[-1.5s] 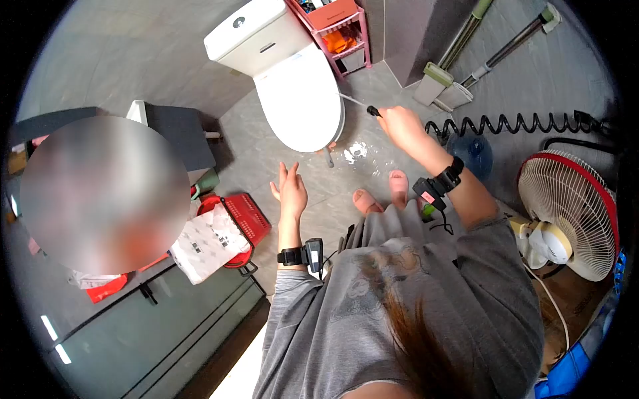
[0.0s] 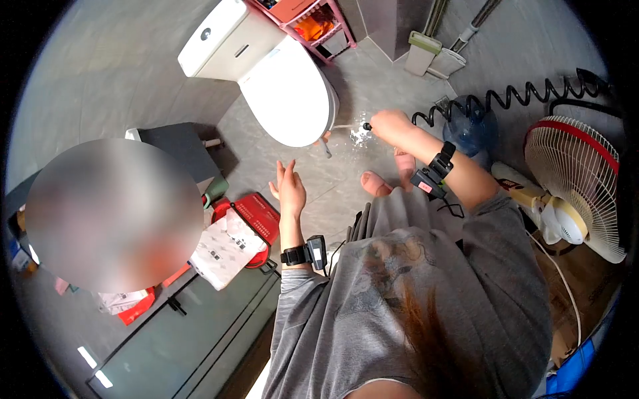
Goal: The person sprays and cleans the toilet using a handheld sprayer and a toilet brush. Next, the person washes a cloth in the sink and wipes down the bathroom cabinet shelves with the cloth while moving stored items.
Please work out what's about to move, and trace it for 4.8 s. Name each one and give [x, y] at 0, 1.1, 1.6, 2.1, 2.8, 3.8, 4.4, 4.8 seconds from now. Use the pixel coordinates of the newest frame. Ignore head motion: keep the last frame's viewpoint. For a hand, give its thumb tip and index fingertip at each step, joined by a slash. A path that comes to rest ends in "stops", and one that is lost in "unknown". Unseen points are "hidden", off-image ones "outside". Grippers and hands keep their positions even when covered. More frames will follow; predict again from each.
black handheld sprayer with coiled hose: [370, 127] [375, 68] [373, 66] [381, 84] [377, 124] [308, 175] [300, 184] [334, 144]
left hand: [295, 172]/[293, 159] [302, 164]/[302, 151] [303, 163]/[303, 150] unknown
right hand: [380, 128]/[381, 130] [387, 71]/[387, 74] [380, 68]/[384, 69] [392, 84]/[394, 86] [390, 125]/[390, 125] [308, 180]/[315, 176] [300, 188]/[306, 182] [333, 151]/[340, 145]

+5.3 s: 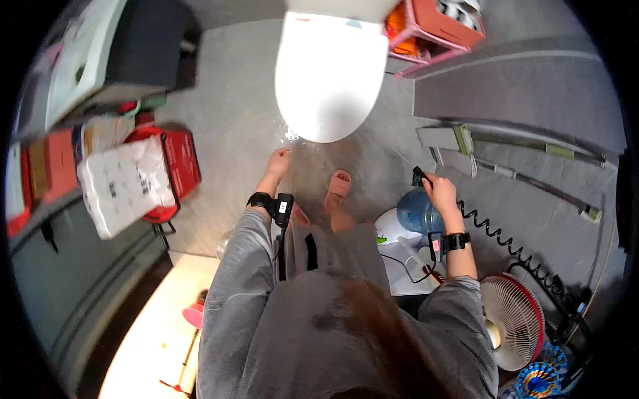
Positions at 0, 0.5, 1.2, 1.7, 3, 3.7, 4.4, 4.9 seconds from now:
black handheld sprayer with coiled hose: [419, 176] [429, 175] [437, 162] [443, 137] [429, 117] [418, 119] [406, 121] [418, 123]
white toilet lid and seat: [329, 78] [321, 74] [351, 45] outside outside outside stops
left hand: [288, 150]/[288, 148] [288, 135]/[290, 138] [295, 70]/[300, 76] outside outside [238, 109]/[226, 105] [254, 154]/[241, 143] [272, 150]/[258, 138]
right hand: [425, 178]/[426, 174] [433, 179]/[433, 174] [443, 171]/[444, 162] [450, 149]/[450, 137] [437, 130]/[438, 116] [425, 132]/[428, 117] [414, 133]/[416, 119] [423, 134]/[428, 133]

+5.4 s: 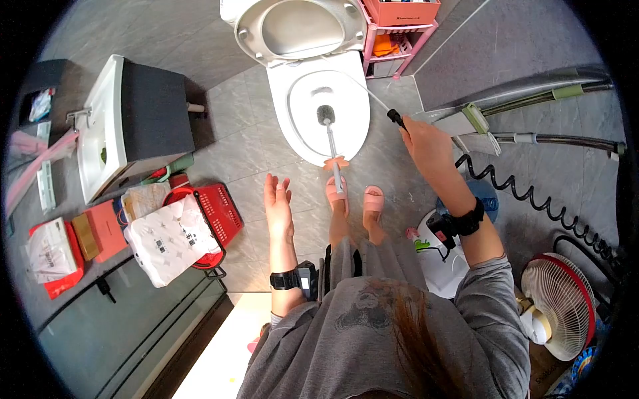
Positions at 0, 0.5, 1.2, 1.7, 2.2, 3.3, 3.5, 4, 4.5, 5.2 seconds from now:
black handheld sprayer with coiled hose: [397, 119] [397, 117] [388, 116] [387, 114] [378, 116] [370, 135] [366, 149] [368, 175] [392, 165] [411, 110]
right hand: [404, 128]/[408, 120] [403, 125]/[408, 123] [396, 126]/[399, 118] [396, 122]/[400, 117] [389, 125]/[393, 118] [382, 142]/[386, 136] [377, 155]/[382, 151] [382, 183]/[385, 178] [405, 173]/[404, 172] [414, 119]/[421, 119]

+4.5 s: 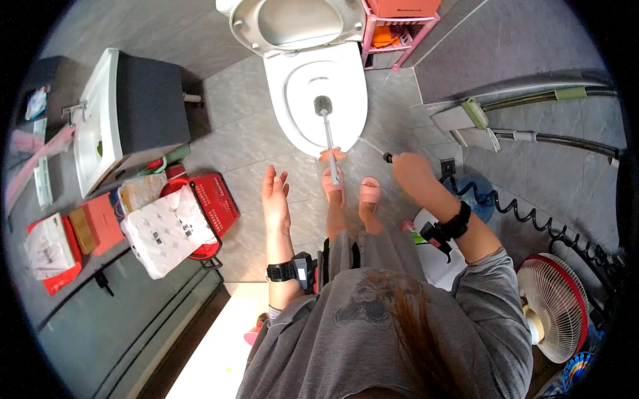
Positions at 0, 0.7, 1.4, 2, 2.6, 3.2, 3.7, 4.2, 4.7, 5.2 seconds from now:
black handheld sprayer with coiled hose: [389, 159] [414, 103] hidden hidden hidden [545, 214] [544, 225] stops
left hand: [277, 174]/[271, 164] [266, 151]/[259, 139] [525, 172]/[547, 163] unknown
right hand: [402, 167]/[401, 166] [412, 113]/[419, 114] [410, 138]/[409, 127] [451, 192]/[448, 190] [472, 181]/[470, 176] [525, 194]/[526, 191] [435, 114]/[441, 97] outside outside outside

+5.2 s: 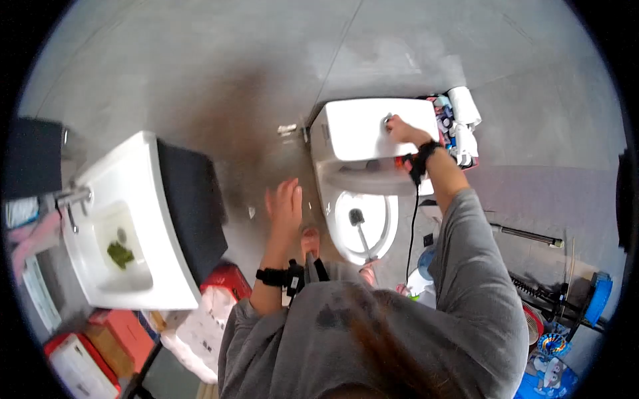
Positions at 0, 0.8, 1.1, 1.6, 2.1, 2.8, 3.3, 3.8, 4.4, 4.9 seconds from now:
gray toilet brush with orange flower guard: [364, 245] [364, 245] [364, 245] [366, 248] [370, 249] [362, 226] [368, 232] [360, 226] [361, 253] [359, 269]
left hand: [298, 192]/[296, 183] [227, 317]/[218, 303] [260, 330]/[252, 319] [296, 289]/[290, 280] [301, 283]/[297, 274] [288, 281]/[285, 274] [293, 278]/[290, 271] [293, 277]/[290, 269] [296, 279]/[294, 270] [313, 286]/[312, 277]
right hand: [386, 136]/[381, 131] [347, 207]/[349, 187] [377, 261]/[382, 257] [371, 276]/[383, 270] [380, 271]/[384, 265] [371, 231]/[363, 236] [379, 247]/[379, 241] [371, 242]/[372, 237] [370, 271]/[374, 265] [367, 297]/[371, 289]

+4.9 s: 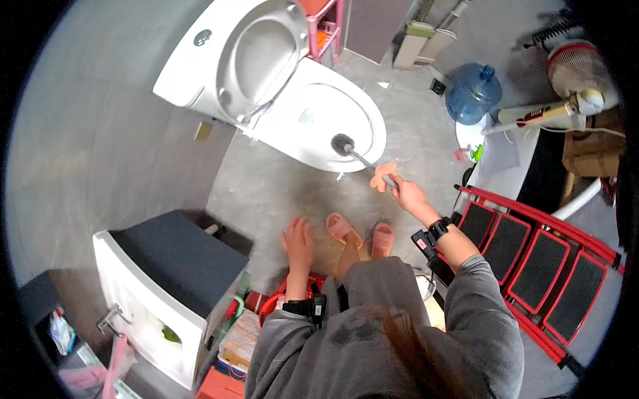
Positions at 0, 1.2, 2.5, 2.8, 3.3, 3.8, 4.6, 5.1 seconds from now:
gray toilet brush with orange flower guard: [369, 167] [407, 256] [422, 302] [428, 294] [428, 294] [428, 294] hidden hidden
left hand: [308, 225]/[304, 217] [425, 248]/[422, 236] [436, 276]/[437, 267] [450, 287]/[451, 277] [476, 280]/[479, 267] [474, 261]/[475, 247] [241, 352]/[218, 351] [182, 359]/[175, 361]
right hand: [395, 187]/[392, 175] [430, 289]/[434, 281] [432, 317]/[441, 319] [434, 329]/[445, 329] [452, 346]/[463, 346] [480, 329]/[488, 324] [316, 273]/[304, 251] [121, 329]/[112, 316]

